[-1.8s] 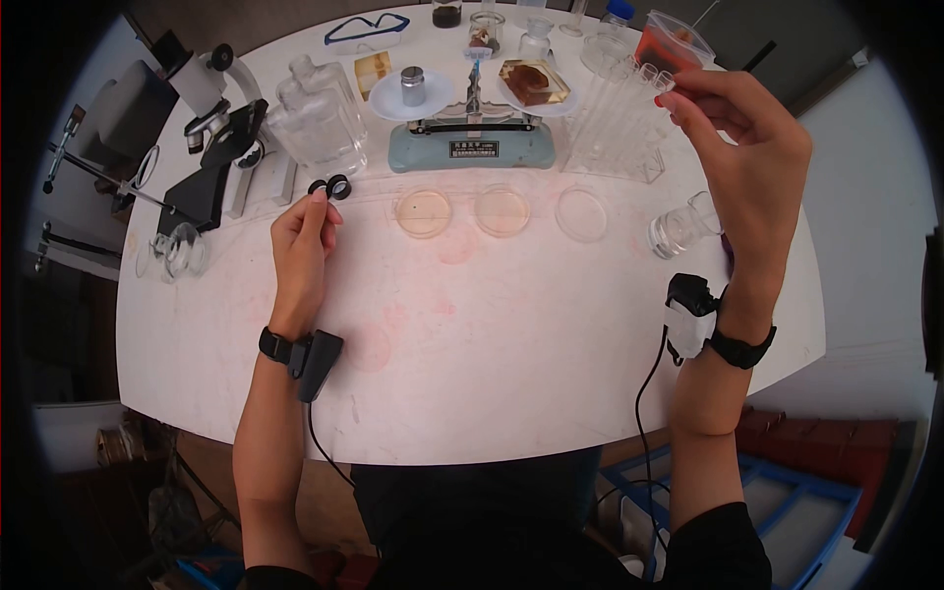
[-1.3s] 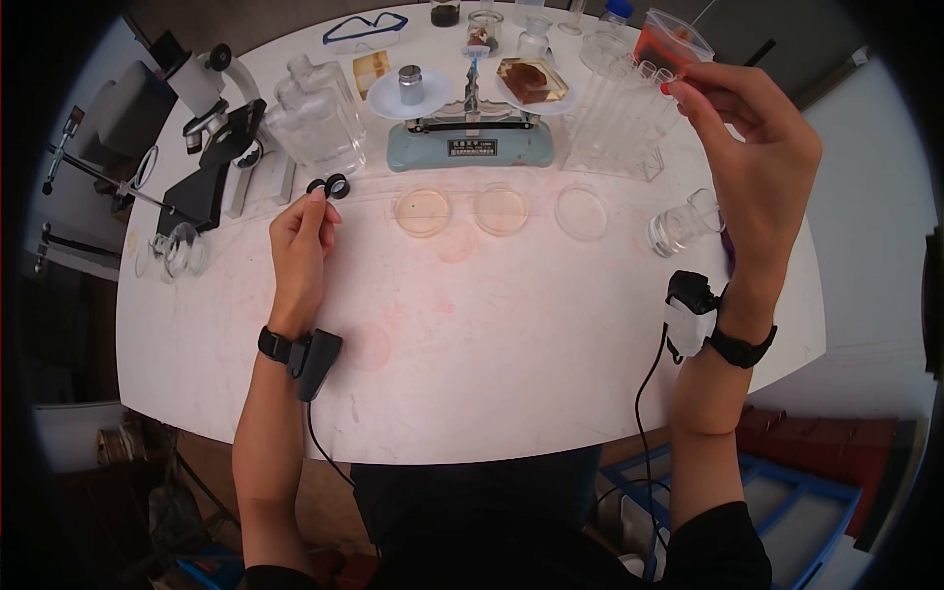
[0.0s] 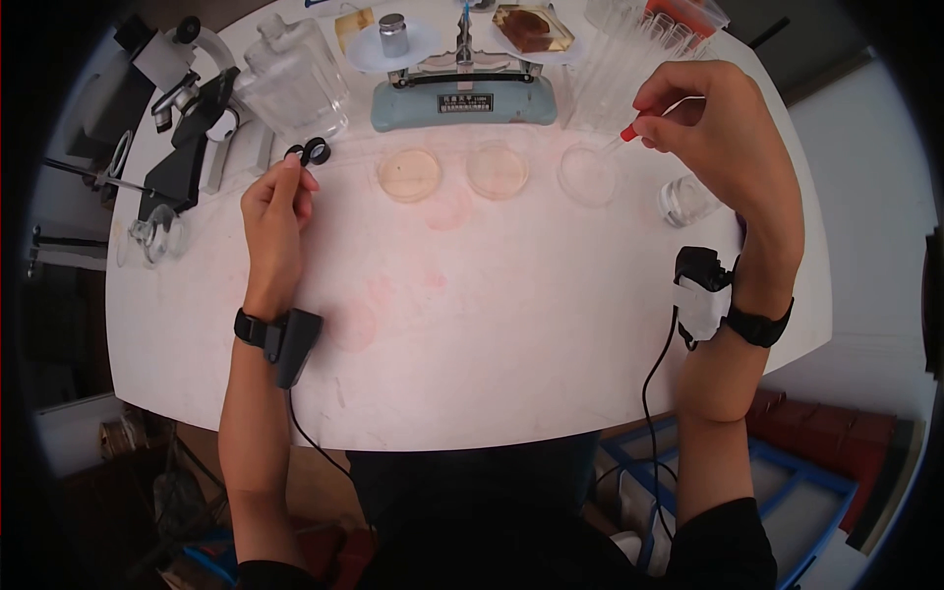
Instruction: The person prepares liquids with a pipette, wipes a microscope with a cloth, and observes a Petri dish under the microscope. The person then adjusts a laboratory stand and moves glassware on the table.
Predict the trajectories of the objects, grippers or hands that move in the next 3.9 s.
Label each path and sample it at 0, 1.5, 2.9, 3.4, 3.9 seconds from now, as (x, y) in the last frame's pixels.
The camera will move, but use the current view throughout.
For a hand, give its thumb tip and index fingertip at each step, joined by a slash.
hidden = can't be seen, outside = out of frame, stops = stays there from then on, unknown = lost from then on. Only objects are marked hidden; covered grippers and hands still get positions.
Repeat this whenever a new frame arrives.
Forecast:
right hand: (652, 128)/(651, 112) (640, 118)/(640, 112) (641, 121)/(634, 113) (641, 123)/(631, 114) (628, 126)/(632, 112)

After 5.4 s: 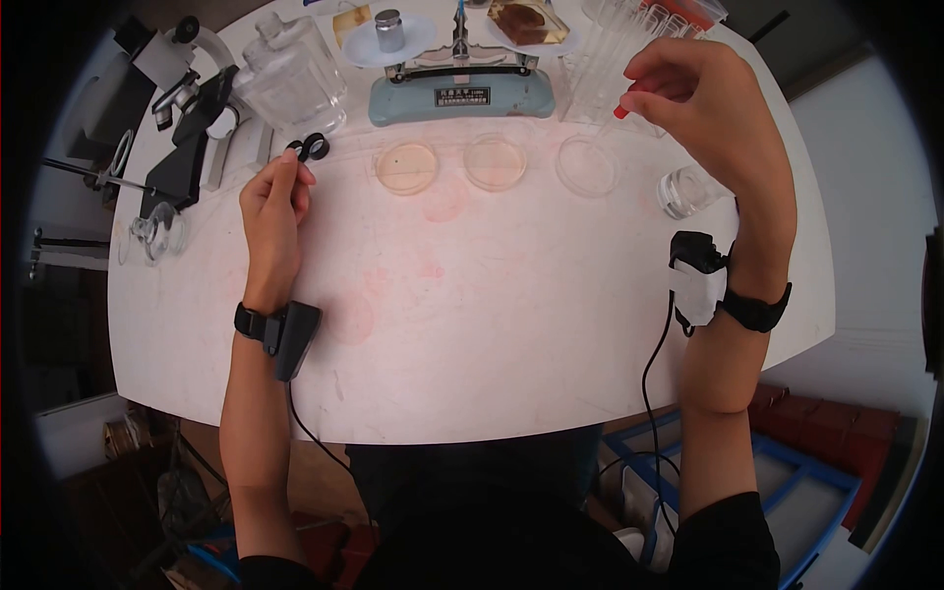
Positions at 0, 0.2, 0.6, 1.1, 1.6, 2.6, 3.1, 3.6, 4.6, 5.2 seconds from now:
glass dropper with red bulb: (614, 118) (614, 114) (566, 81) (504, 122) (510, 129) (517, 134) (517, 136) (586, 98) (602, 128) (595, 127)
right hand: (638, 97)/(641, 81) (639, 94)/(641, 79) (617, 30)/(623, 27) (528, 101)/(528, 73) (534, 108)/(528, 77) (546, 102)/(543, 74) (549, 107)/(547, 77) (615, 75)/(624, 45) (623, 103)/(627, 88) (615, 105)/(620, 86)

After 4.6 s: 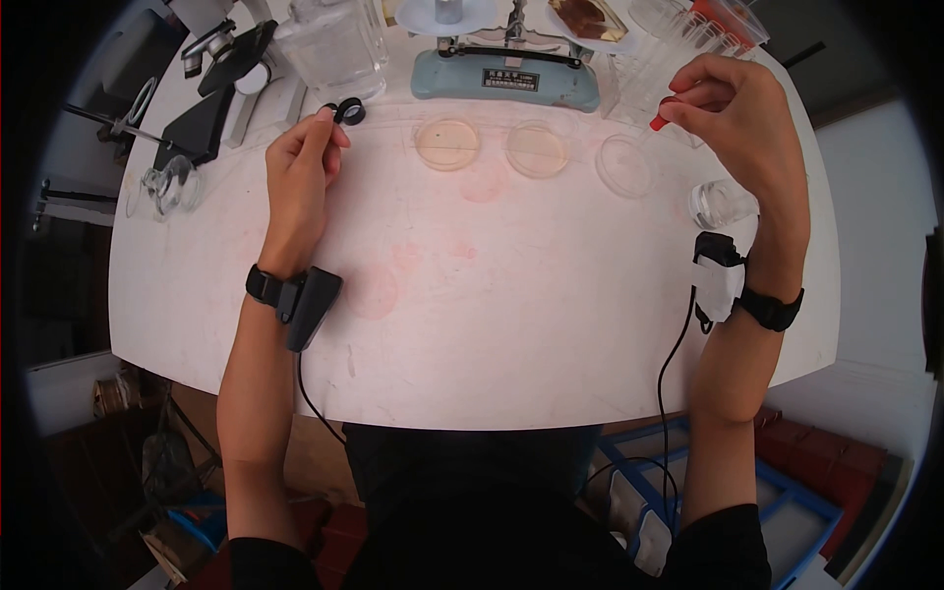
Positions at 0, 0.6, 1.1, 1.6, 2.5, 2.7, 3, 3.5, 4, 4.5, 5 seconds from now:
glass dropper with red bulb: (652, 130) (646, 128) (657, 121) (660, 95) (418, 101) (472, 110) (403, 119) (405, 122) (408, 125) (419, 123) (424, 123)
left hand: (325, 109)/(342, 142) (325, 109)/(343, 142) (326, 109)/(342, 143) (328, 111)/(344, 145) (313, 108)/(336, 144) (354, 104)/(370, 142) (322, 127)/(339, 160) unknown
right hand: (675, 109)/(680, 95) (668, 110)/(675, 92) (684, 105)/(686, 82) (694, 83)/(702, 56) (423, 56)/(437, 10) (487, 69)/(495, 32) (404, 83)/(411, 50) unknown

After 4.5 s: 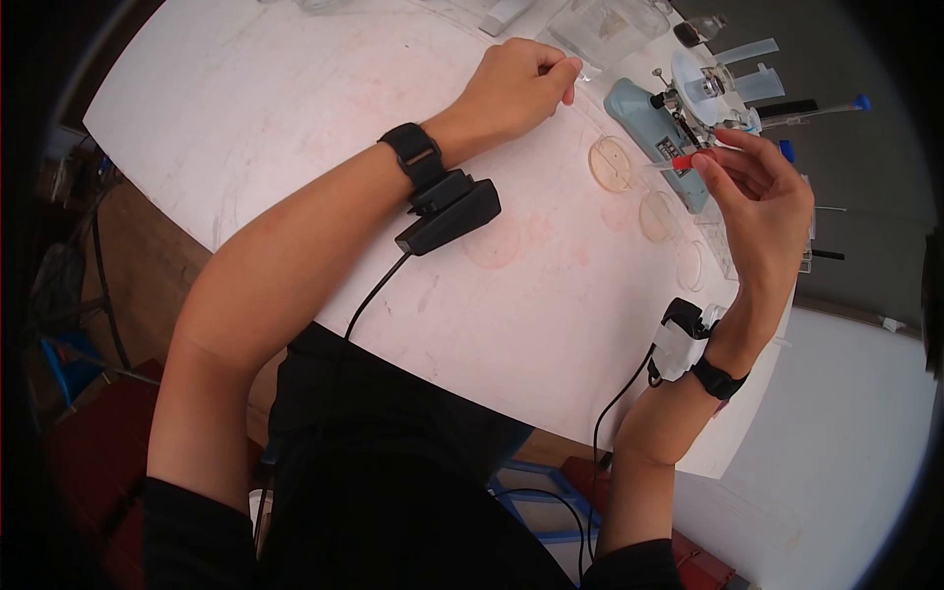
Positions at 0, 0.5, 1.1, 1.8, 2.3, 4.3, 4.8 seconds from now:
glass dropper with red bulb: (667, 165) (676, 173) (685, 179) (699, 182) (692, 180) (699, 184) (724, 179)
right hand: (703, 159)/(716, 136) (713, 165)/(727, 145) (729, 177)/(740, 148) (735, 185)/(744, 154) (728, 179)/(738, 153) (731, 183)/(742, 159) (756, 187)/(769, 165)

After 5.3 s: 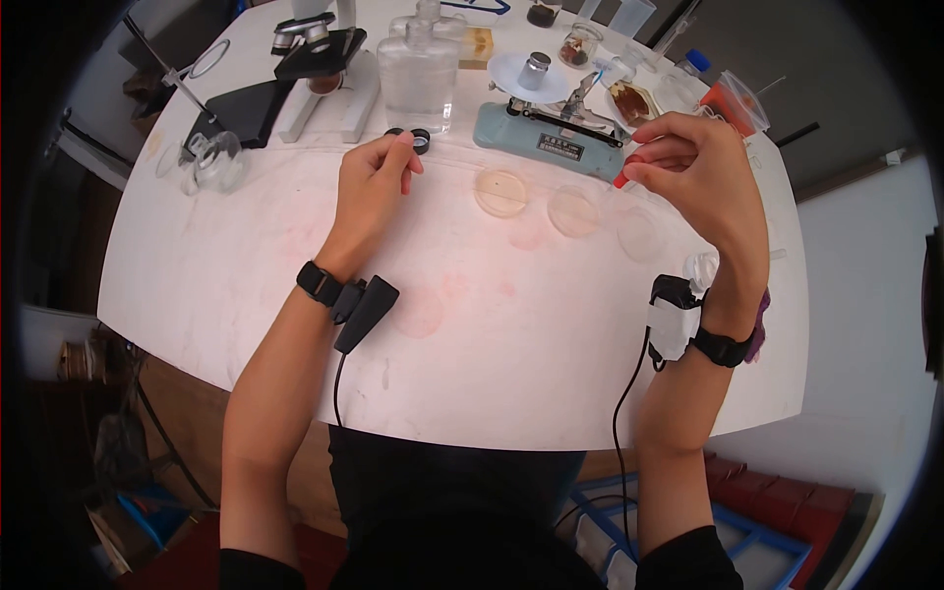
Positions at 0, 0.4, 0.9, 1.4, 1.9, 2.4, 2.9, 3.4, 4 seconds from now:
glass dropper with red bulb: (612, 187) (621, 183) (617, 171) (532, 145) (527, 155) (527, 153) (536, 141) (733, 192) (695, 218)
right hand: (642, 167)/(644, 143) (650, 166)/(655, 144) (642, 155)/(650, 132) (564, 129)/(571, 101) (554, 139)/(562, 111) (558, 137)/(562, 110) (568, 125)/(575, 100) (767, 197)/(783, 181) (723, 215)/(731, 200)

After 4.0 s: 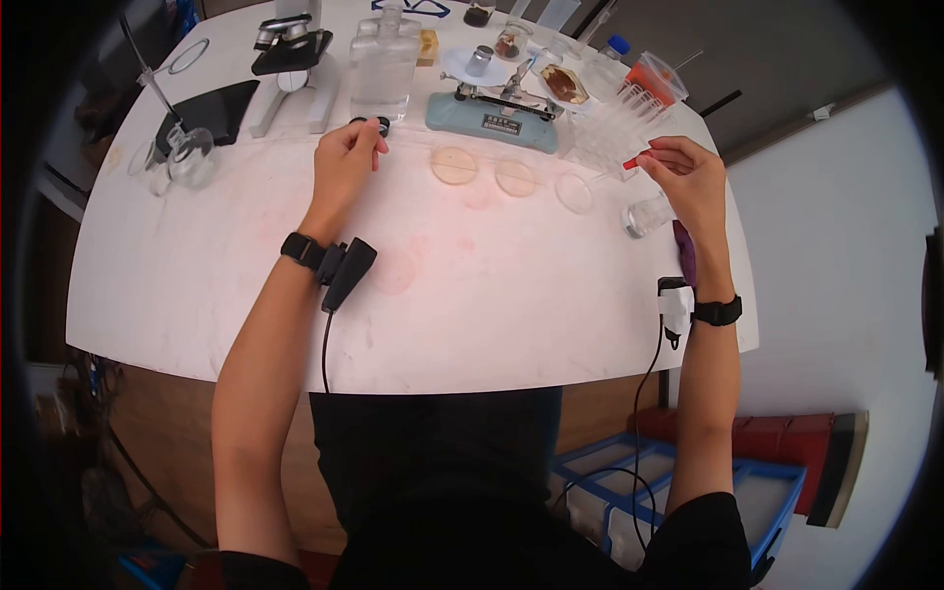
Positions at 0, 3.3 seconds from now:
right hand: (646, 160)/(652, 149) (626, 157)/(630, 153)

